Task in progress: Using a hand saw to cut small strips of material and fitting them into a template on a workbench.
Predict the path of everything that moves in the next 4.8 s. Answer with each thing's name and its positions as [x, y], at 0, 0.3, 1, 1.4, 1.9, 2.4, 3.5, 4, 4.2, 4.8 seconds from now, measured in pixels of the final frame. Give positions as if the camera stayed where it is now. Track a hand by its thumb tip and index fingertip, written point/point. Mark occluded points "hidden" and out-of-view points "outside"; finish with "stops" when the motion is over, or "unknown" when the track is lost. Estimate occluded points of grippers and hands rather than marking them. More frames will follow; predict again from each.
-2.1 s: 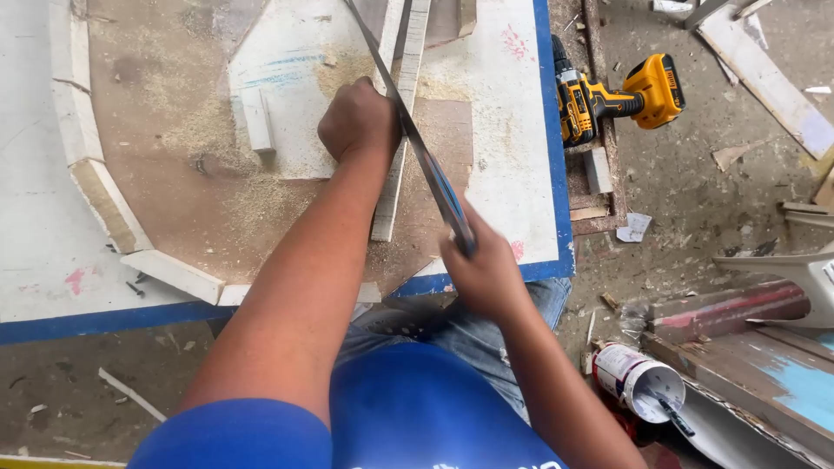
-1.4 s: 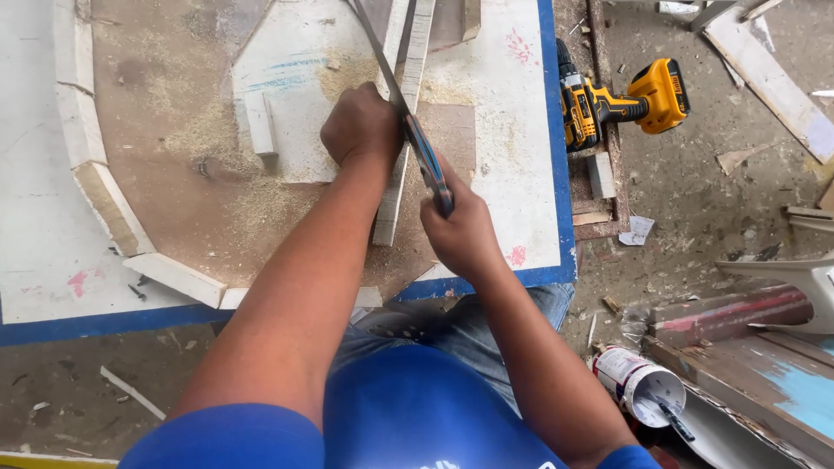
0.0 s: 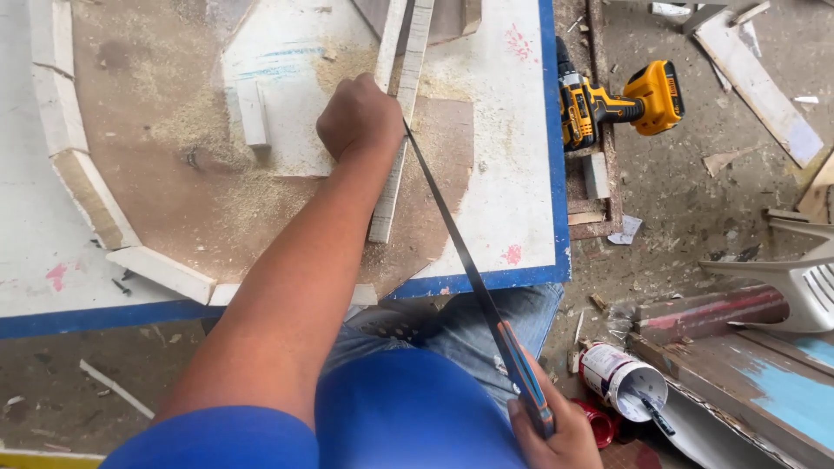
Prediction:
hand saw with blue and black handle: [474, 280] [400, 109] [451, 230] [397, 97] [453, 230] [422, 161] [466, 264] [393, 85] [396, 94] [458, 253]
left hand: [366, 100]/[375, 103] [368, 91]/[377, 102] [363, 98]/[373, 105] [371, 87]/[377, 100] [375, 84]/[377, 111] [363, 93]/[374, 101] [356, 84]/[375, 109] [372, 80]/[380, 100] [371, 85]/[381, 103] [360, 98]/[370, 99]
right hand: [513, 404]/[518, 348] [439, 218]/[438, 168] [485, 347]/[491, 296] [432, 208]/[432, 153] [494, 349]/[496, 294] [459, 278]/[459, 226] [501, 382]/[507, 332] [428, 194]/[423, 136] [424, 204]/[428, 150] [490, 364]/[495, 313]

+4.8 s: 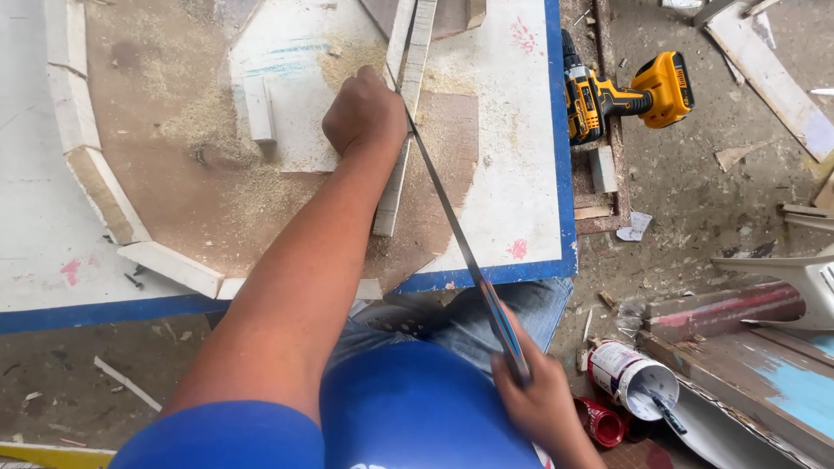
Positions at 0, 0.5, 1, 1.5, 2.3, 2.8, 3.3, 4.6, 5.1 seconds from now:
hand saw with blue and black handle: [464, 248] [398, 86] [480, 273] [401, 95] [398, 94] [478, 271] [403, 103] [474, 283] [399, 92]
left hand: [365, 93]/[375, 95] [373, 74]/[375, 84] [363, 87]/[369, 83] [369, 73]/[377, 91] [363, 75]/[369, 85] [361, 80]/[364, 78] [358, 60]/[368, 83] [364, 73]/[363, 75] [368, 70]/[366, 77]
right hand: [496, 358]/[501, 307] [434, 192]/[427, 138] [518, 388]/[520, 334] [435, 198]/[433, 145] [434, 195]/[429, 144] [512, 380]/[517, 327] [439, 207]/[434, 154] [505, 402]/[512, 346] [431, 196]/[429, 142]

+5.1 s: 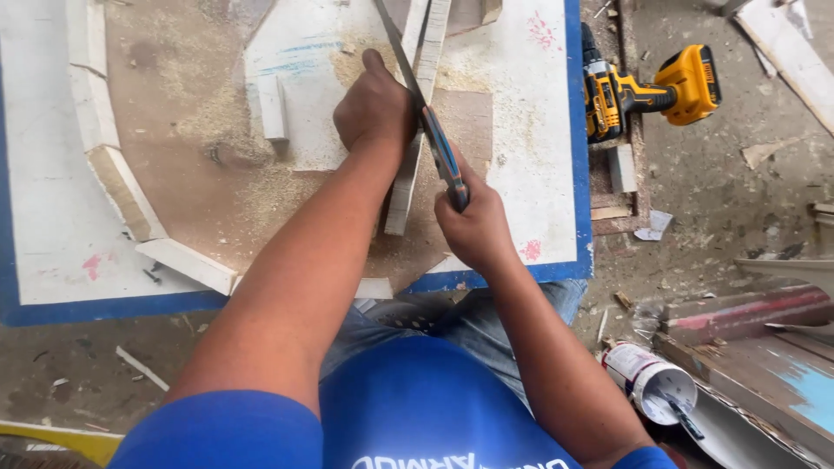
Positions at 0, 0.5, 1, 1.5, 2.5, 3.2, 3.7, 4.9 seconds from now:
hand saw with blue and black handle: [416, 91] [488, 275] [427, 127] [454, 198] [414, 96] [476, 252] [427, 134] [497, 293]
left hand: [384, 68]/[382, 75] [368, 53]/[379, 90] [361, 49]/[383, 87] [362, 49]/[385, 90] [370, 53]/[390, 94] [371, 59]/[373, 80] [370, 74]/[373, 70] [374, 70]/[372, 71]
right hand: [446, 197]/[445, 142] [520, 387]/[524, 332] [456, 228]/[457, 180] [487, 309]/[490, 264] [450, 209]/[449, 160] [505, 359]/[510, 306] [455, 233]/[453, 183] [525, 402]/[534, 344]

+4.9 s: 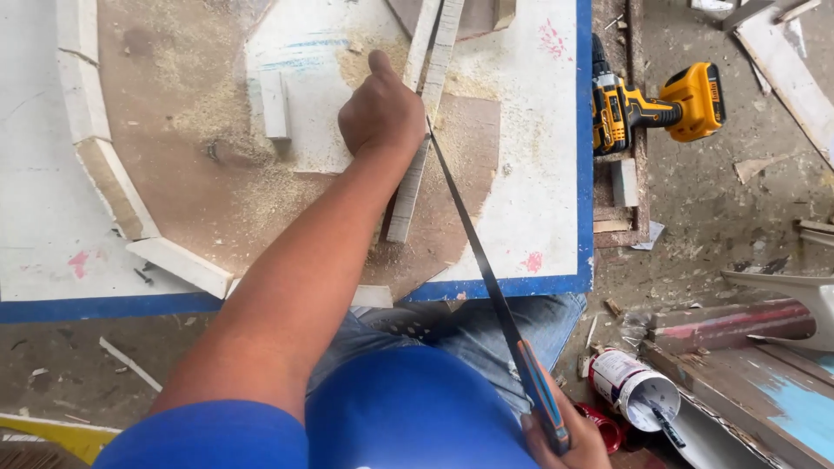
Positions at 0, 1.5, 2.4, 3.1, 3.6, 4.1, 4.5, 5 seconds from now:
hand saw with blue and black handle: [500, 306] [451, 189] [448, 139] [493, 303] [471, 125] [547, 123] [539, 147] [539, 147]
short white wood strip with angled ends: hidden hidden hidden hidden hidden [417, 140] [453, 226] [434, 275]
left hand: [386, 76]/[383, 77] [379, 81]/[380, 75] [374, 72]/[388, 86] [380, 77]/[381, 79] [372, 83]/[377, 74] [382, 90]/[378, 88] [432, 166]/[427, 156] [375, 303]/[387, 271]
right hand: [526, 418]/[535, 359] [476, 301]/[482, 247] [467, 247]/[469, 204] [527, 420]/[531, 359] [476, 230]/[493, 178] [528, 239]/[556, 199] [448, 260]/[465, 219] [460, 273]/[460, 252]

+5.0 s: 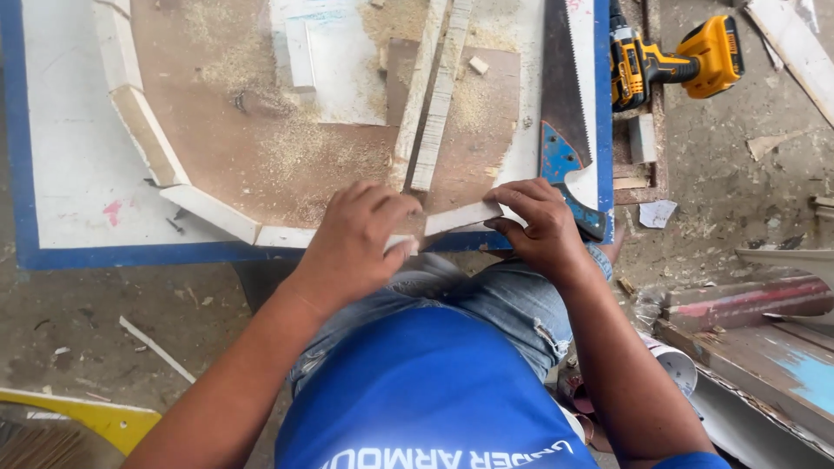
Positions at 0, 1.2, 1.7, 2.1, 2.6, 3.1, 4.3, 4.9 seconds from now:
short white wood strip with angled ends: [463, 216] [448, 222] [446, 222] [444, 222] [443, 221] [444, 220] [436, 220] [436, 220]
left hand: [406, 242]/[418, 210] [411, 255]/[407, 233] [411, 254]/[407, 233] [413, 252]/[404, 234] [414, 253]/[403, 232] [413, 250]/[405, 231] [310, 227]/[321, 205] [251, 259]/[253, 224]
right hand: [487, 219]/[487, 196] [476, 215]/[467, 188] [470, 217]/[467, 197] [471, 219]/[467, 196] [469, 217]/[464, 192] [468, 217]/[461, 193] [497, 215]/[488, 192] [358, 259]/[350, 235]

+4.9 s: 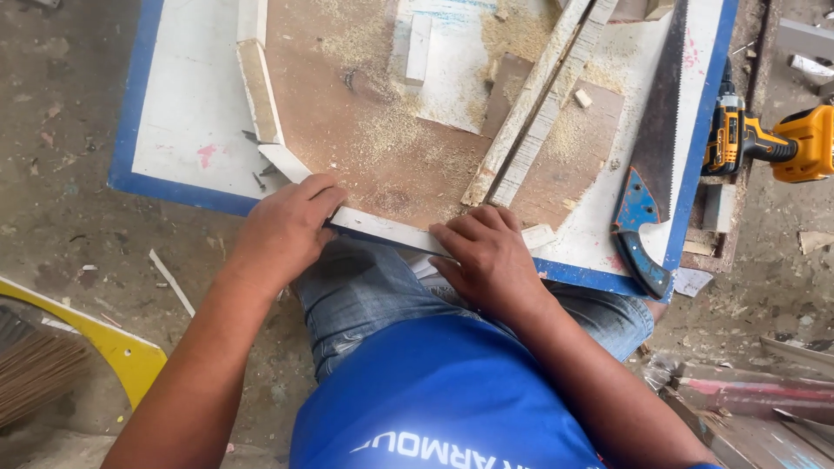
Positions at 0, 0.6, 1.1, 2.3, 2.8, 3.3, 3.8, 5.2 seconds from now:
short white wood strip with angled ends: [529, 240] [529, 240] [509, 246] [532, 236] stops
left hand: [329, 232]/[340, 199] [327, 222]/[337, 200] [331, 228]/[341, 199] [240, 85]/[225, 75] [270, 1]/outside unknown
right hand: [432, 257]/[433, 233] [432, 246]/[427, 237] [522, 261]/[514, 225] [437, 271]/[445, 239] [456, 285]/[461, 251] [528, 296]/[543, 260] [570, 300]/[583, 276] [566, 280]/[581, 257]

